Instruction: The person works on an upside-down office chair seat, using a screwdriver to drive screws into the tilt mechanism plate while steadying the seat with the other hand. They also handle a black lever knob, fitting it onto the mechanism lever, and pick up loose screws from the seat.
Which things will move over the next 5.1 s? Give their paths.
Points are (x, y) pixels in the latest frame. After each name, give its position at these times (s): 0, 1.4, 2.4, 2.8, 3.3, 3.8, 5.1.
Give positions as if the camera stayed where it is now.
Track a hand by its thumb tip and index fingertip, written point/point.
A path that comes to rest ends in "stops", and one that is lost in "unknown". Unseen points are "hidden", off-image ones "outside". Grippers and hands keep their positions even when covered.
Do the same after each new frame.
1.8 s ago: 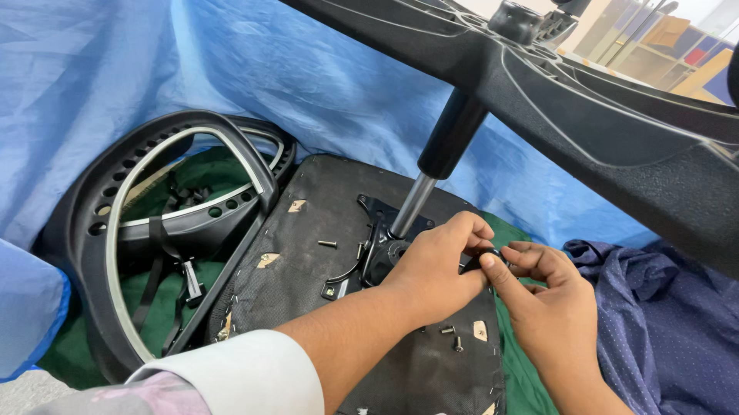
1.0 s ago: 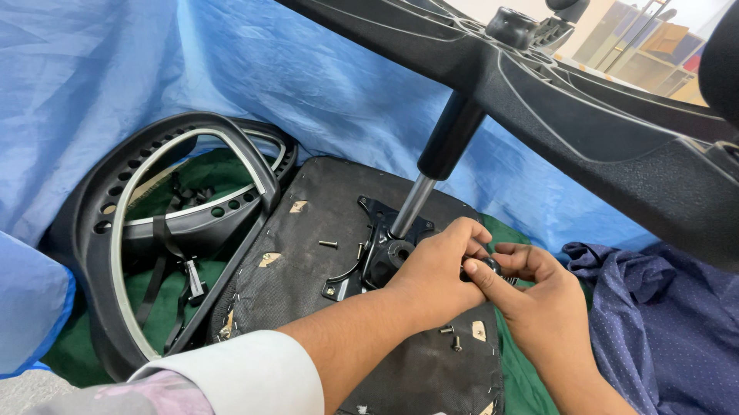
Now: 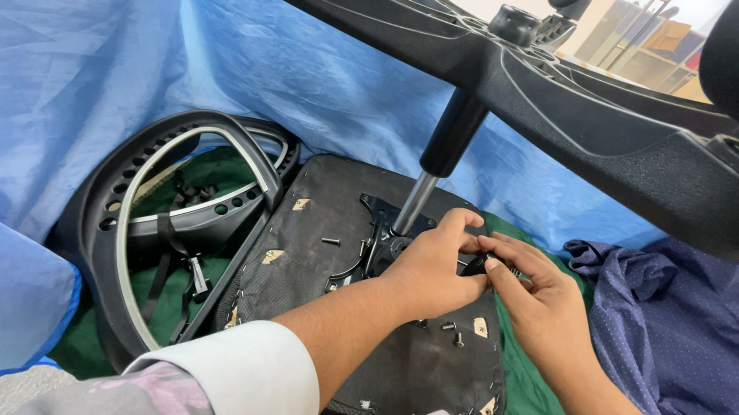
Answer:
left hand: (492, 282)/(476, 221) (479, 275)/(474, 228) (484, 287)/(477, 227) (482, 283)/(471, 237) (484, 286)/(479, 234) stops
right hand: (491, 263)/(484, 241) (496, 259)/(485, 239) (478, 266)/(487, 251) (484, 257)/(492, 237) (477, 264)/(498, 267) (475, 264)/(495, 252) (479, 268)/(499, 263)

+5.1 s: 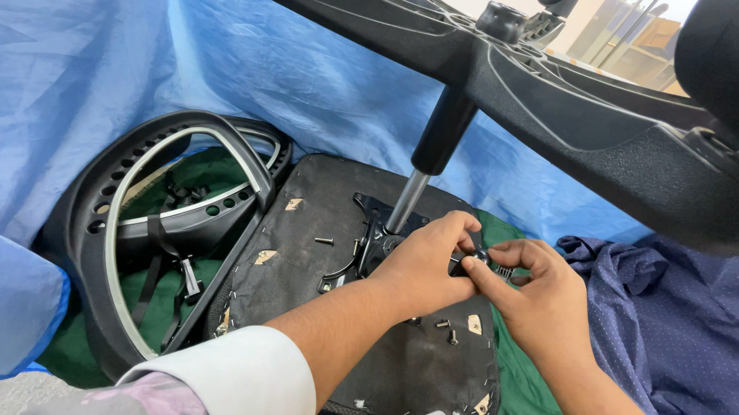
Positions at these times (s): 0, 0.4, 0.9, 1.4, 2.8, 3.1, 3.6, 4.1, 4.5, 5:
black-handled screwdriver: (464, 263) (465, 261) (463, 260) (459, 261) (565, 291) (552, 307) (554, 314) (574, 314) (573, 317) (575, 328)
left hand: (476, 285)/(472, 228) (478, 273)/(474, 226) (475, 279)/(473, 232) (479, 282)/(472, 230) (430, 354)/(449, 329) (422, 345)/(440, 332) (426, 346)/(433, 331) (416, 308)/(428, 299) (404, 305)/(420, 291) (457, 310)/(460, 308)
right hand: (472, 265)/(493, 260) (481, 262)/(482, 240) (482, 254)/(481, 236) (471, 260)/(484, 251) (592, 274)/(604, 258) (575, 291)/(581, 272) (575, 299)/(581, 275) (595, 302)/(603, 277) (594, 306)/(602, 280) (603, 317)/(611, 294)

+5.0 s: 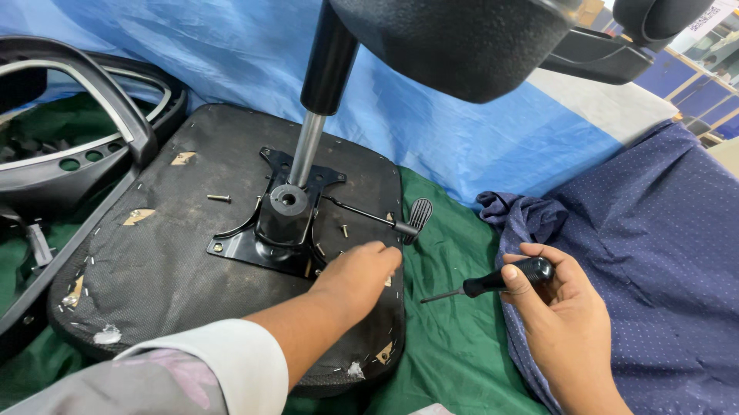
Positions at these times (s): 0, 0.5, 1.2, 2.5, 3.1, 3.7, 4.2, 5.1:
black-handled screwdriver: (487, 284) (482, 315) (472, 319) (466, 331) (465, 329) (464, 329) (458, 324) (462, 329)
small metal screw: hidden (397, 343) (395, 340) (394, 352) (394, 351) (399, 350) (395, 347) (404, 361)
left hand: (382, 274)/(386, 272) (397, 348)/(404, 331) (391, 342)/(400, 318) (388, 354)/(403, 326) (391, 353)/(405, 333) (398, 362)/(403, 352) (398, 361)/(398, 349) (377, 371)/(383, 360)
right hand: (512, 271)/(521, 250) (509, 301)/(516, 277) (501, 307)/(504, 279) (487, 328)/(490, 289) (483, 327)/(488, 286) (476, 332)/(485, 281) (500, 329)/(490, 273) (489, 324)/(492, 286)

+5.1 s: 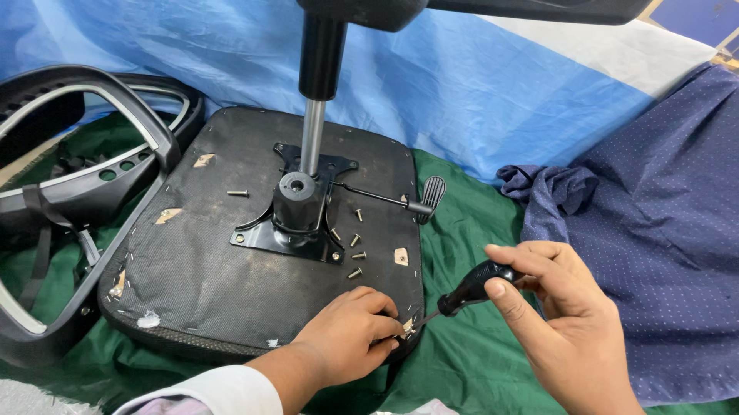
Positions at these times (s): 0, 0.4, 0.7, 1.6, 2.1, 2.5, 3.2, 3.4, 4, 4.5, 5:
black-handled screwdriver: (464, 295) (468, 291) (462, 287) (445, 286) (453, 295) (449, 299) (454, 302) (453, 300) (456, 303) (451, 299) (445, 297)
left hand: (392, 347)/(399, 337) (392, 374)/(403, 333) (388, 371)/(402, 333) (384, 373)/(404, 343) (385, 370)/(401, 329) (383, 371)/(398, 332) (382, 370)/(399, 322) (382, 367)/(400, 322) (384, 368)/(402, 327) (381, 368)/(404, 325) (366, 366)/(398, 336)
right hand: (491, 287)/(492, 249) (499, 278)/(504, 243) (509, 276)/(496, 240) (471, 278)/(468, 239) (478, 290)/(478, 253) (479, 294)/(481, 257) (491, 296)/(487, 256) (491, 294)/(491, 255) (488, 299)/(494, 261) (484, 288)/(486, 252) (480, 282)/(486, 247)

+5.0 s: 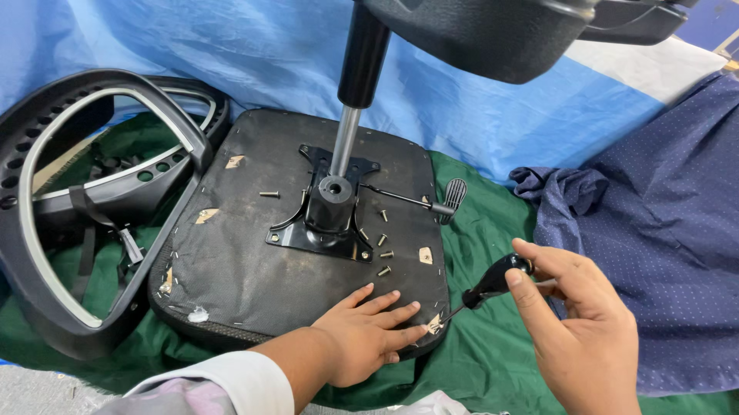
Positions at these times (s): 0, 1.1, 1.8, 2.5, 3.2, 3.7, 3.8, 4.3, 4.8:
small metal screw: (436, 325) (439, 323) (448, 327) stops
left hand: (396, 359)/(423, 330) (377, 355)/(412, 334) (413, 346)/(425, 334) stops
right hand: (515, 277)/(520, 245) (529, 279)/(529, 243) (501, 292)/(502, 259) (537, 281)/(522, 252) (519, 282)/(517, 245) (515, 281)/(513, 244) (511, 282)/(510, 246) stops

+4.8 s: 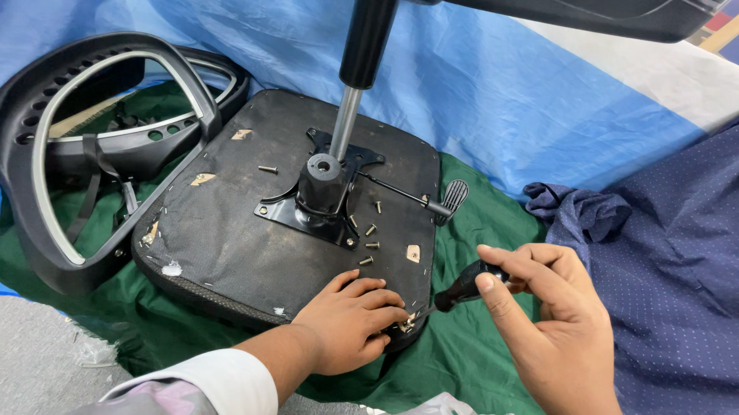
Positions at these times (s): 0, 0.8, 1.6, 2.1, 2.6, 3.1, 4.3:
left hand: (383, 340)/(404, 317) (382, 343)/(404, 318) (382, 342)/(403, 316) (355, 357)/(405, 317) stops
right hand: (483, 281)/(486, 248) (497, 281)/(493, 251) (493, 289)/(493, 251) (498, 291)/(495, 250) (504, 286)/(497, 250) (494, 289)/(498, 250) (485, 290)/(490, 258)

